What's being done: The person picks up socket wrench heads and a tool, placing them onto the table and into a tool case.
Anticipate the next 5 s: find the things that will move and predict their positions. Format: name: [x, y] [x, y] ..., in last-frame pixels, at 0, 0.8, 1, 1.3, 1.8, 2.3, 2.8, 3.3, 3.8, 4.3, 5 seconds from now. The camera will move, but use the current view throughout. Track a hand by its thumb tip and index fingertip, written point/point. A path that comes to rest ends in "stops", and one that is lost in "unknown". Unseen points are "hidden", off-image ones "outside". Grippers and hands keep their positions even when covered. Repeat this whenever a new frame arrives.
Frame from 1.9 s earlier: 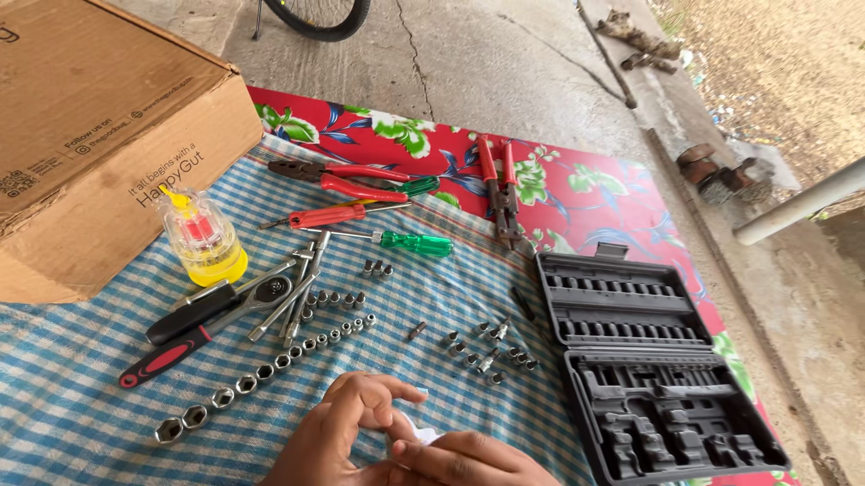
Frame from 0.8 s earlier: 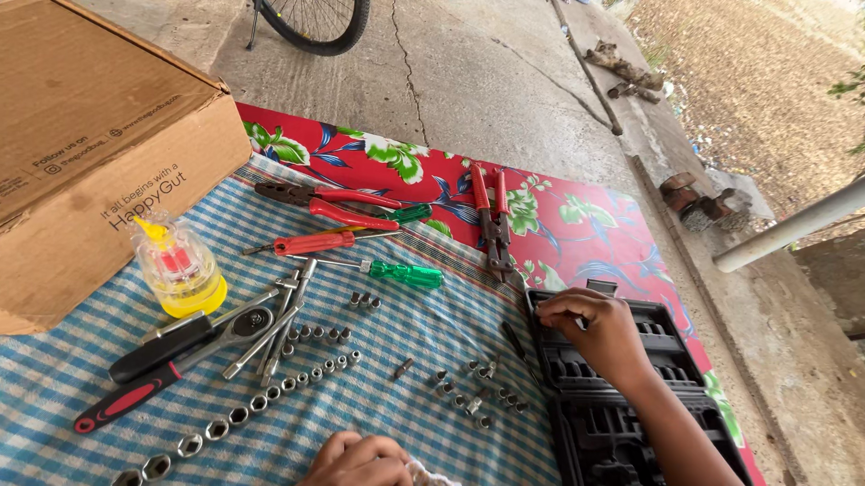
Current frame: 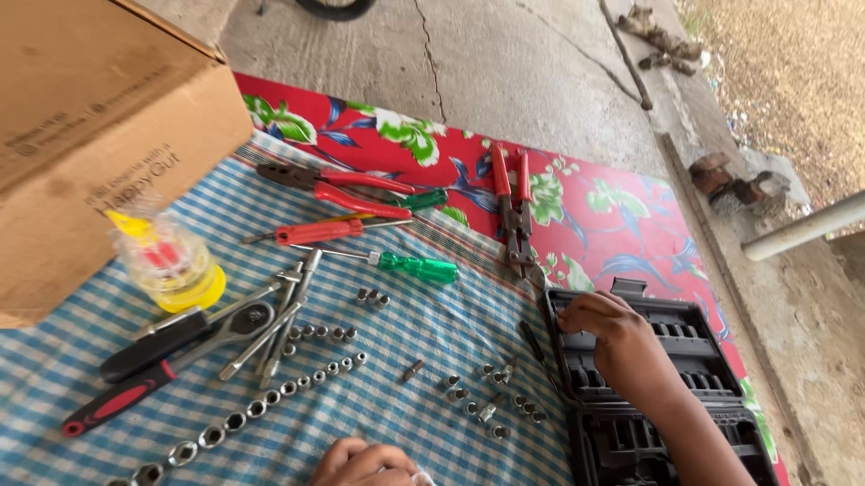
white cloth with yellow trim: [422, 479] outside outside outside outside outside outside outside outside outside outside
small chrome bit socket: [487, 412] [487, 412] [487, 412] [487, 412] [487, 412] [484, 405] outside [395, 484] [407, 482] outside hidden
left hand: outside outside outside outside outside outside outside/[416, 455] outside/[403, 467] outside/[390, 482] outside outside
right hand: [608, 337]/[569, 324] [514, 446]/[508, 416] [500, 444]/[498, 415] [509, 444]/[502, 422] [514, 419]/[489, 392] [513, 416]/[489, 394] outside/[434, 485] outside outside outside/[532, 455] outside

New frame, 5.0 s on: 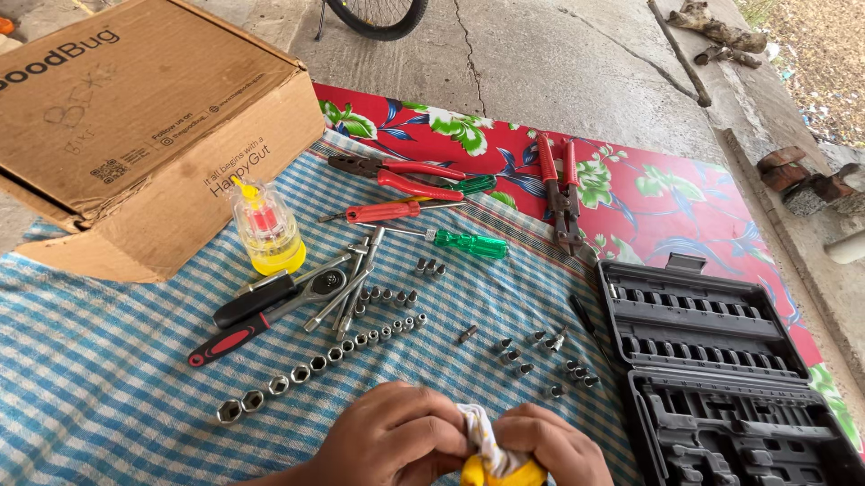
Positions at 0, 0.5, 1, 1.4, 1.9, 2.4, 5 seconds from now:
white cloth with yellow trim: [492, 452] [478, 452] [478, 459] [482, 455] [485, 455] [482, 467] hidden
left hand: [460, 462]/[458, 444] [452, 442]/[459, 436] [467, 474]/[460, 476] [464, 477]/[471, 468] [469, 479]/[466, 478] [465, 473]/[436, 472] [458, 417]/[453, 409]
right hand: [491, 468]/[496, 443] [481, 479]/[493, 453] [473, 478]/[494, 459] [473, 465]/[497, 454] [496, 464]/[509, 450] [476, 466]/[493, 472] [637, 292]/[623, 283]

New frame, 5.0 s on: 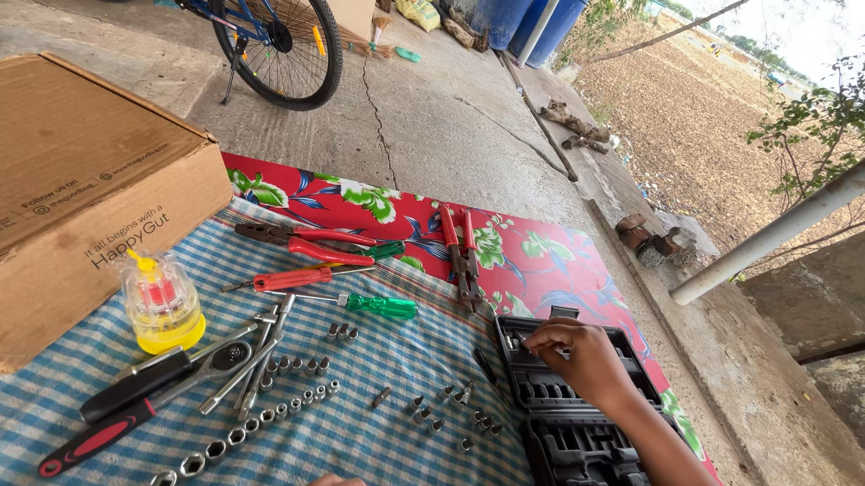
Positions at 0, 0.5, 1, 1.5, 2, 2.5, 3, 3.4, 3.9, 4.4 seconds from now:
white cloth with yellow trim: hidden hidden hidden outside outside [390, 485] outside outside outside outside
small chrome bit socket: [466, 444] [466, 444] [466, 444] [466, 444] outside hidden hidden hidden outside hidden
right hand: [541, 349]/[529, 340] [544, 351]/[532, 344] [563, 360]/[529, 349] [469, 475]/[461, 435] outside/[407, 482] outside outside outside outside outside

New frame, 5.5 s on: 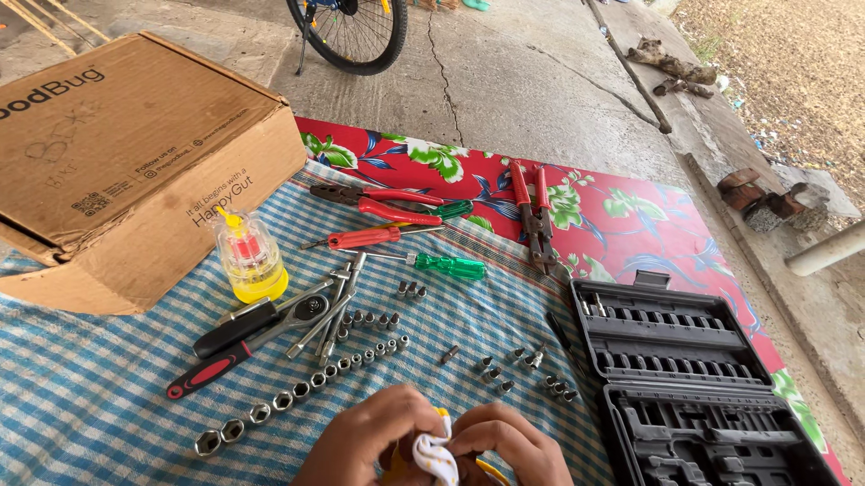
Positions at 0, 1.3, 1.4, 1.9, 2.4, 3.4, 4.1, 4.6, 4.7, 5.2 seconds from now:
white cloth with yellow trim: [435, 452] [435, 458] [436, 458] [433, 465] [453, 473] [425, 438] [444, 460] stops
small chrome bit socket: hidden [462, 460] [464, 462] [454, 460] [472, 446] [457, 468] [454, 485] [455, 472] [455, 474] outside
left hand: [442, 468]/[436, 435] outside/[440, 446] [438, 485]/[439, 445] [435, 467]/[430, 445] [442, 471]/[451, 447] [440, 473]/[435, 456] [441, 481]/[429, 475] [447, 481]/[429, 457] [447, 481]/[428, 459] [443, 483]/[432, 470]
right hand: [451, 463]/[458, 452] [467, 458]/[480, 439] [465, 456]/[480, 444] [449, 470]/[469, 468] [481, 444]/[488, 438] [478, 455]/[465, 468] [464, 476]/[475, 479] [440, 472]/[461, 462] [439, 473]/[461, 462] [458, 477]/[471, 476]

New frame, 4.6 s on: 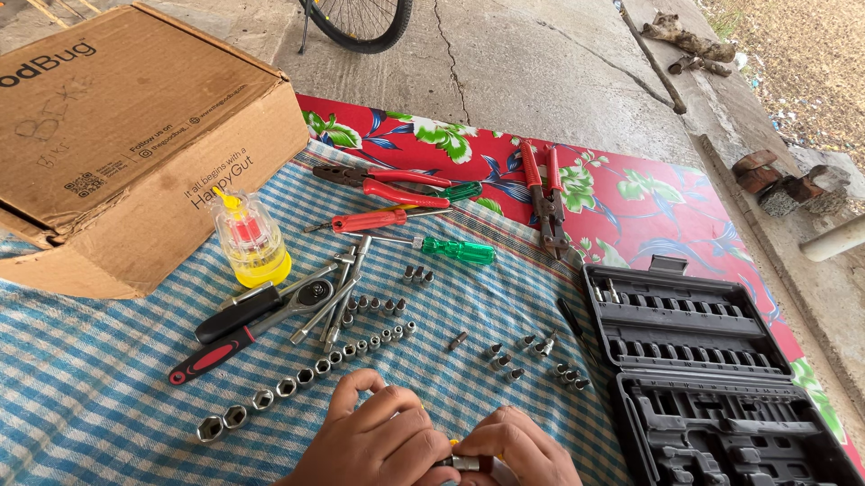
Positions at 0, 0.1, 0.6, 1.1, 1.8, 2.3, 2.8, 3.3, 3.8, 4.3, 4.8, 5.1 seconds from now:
white cloth with yellow trim: [449, 446] [449, 445] [452, 450] [448, 452] [434, 434] [453, 450] [457, 452] [460, 451] [452, 459] [441, 457] [450, 462] [467, 465]
small chrome bit socket: [464, 463] [463, 464] [458, 478] [455, 477] [461, 475] [465, 473] [464, 476] [464, 478] [463, 481] [454, 484] [464, 485] [467, 475]
left hand: [456, 473]/[437, 448] [456, 472]/[437, 450] [452, 474]/[441, 461] [453, 466]/[418, 472] [449, 448]/[422, 454] [450, 459]/[429, 457] [448, 471]/[439, 467] [447, 473]/[437, 482] [462, 483]/[430, 477] [453, 481]/[439, 466] [450, 485]/[441, 473] [451, 477]/[442, 465]
right hand: [448, 463]/[469, 452] [448, 463]/[469, 452] [467, 467]/[479, 465] [452, 475]/[470, 469] [467, 453]/[454, 456] [444, 478]/[465, 459] [457, 480]/[471, 465] [462, 474]/[467, 467] [471, 478]/[469, 480] [471, 472]/[475, 485] outside/[473, 485] [489, 474]/[497, 469]

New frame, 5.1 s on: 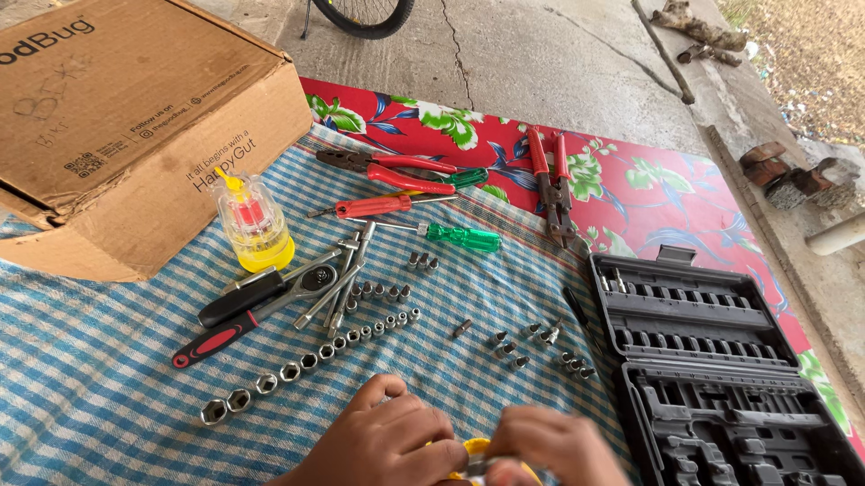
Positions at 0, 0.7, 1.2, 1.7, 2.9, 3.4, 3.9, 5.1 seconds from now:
white cloth with yellow trim: [476, 456] [495, 469] [497, 465] [499, 466] [471, 468] [461, 466] [462, 466] [475, 458]
small chrome bit socket: [476, 466] [661, 280] [635, 281] stops
small chrome bit socket: [520, 362] [520, 362] [520, 362] [520, 362] [520, 362] [522, 365] [507, 403] hidden
left hand: [460, 468]/[450, 456] outside/[453, 460] [464, 484]/[457, 465] outside/[461, 468] [436, 442]/[425, 412] [442, 433]/[420, 418] [441, 429]/[421, 421] [453, 475]/[466, 447]
right hand: [498, 465]/[504, 461] [681, 286]/[673, 273] [643, 285]/[648, 278] [670, 298]/[642, 280] [562, 371]/[552, 344] [527, 381]/[527, 356] [526, 412]/[535, 397] [486, 465]/[501, 456]

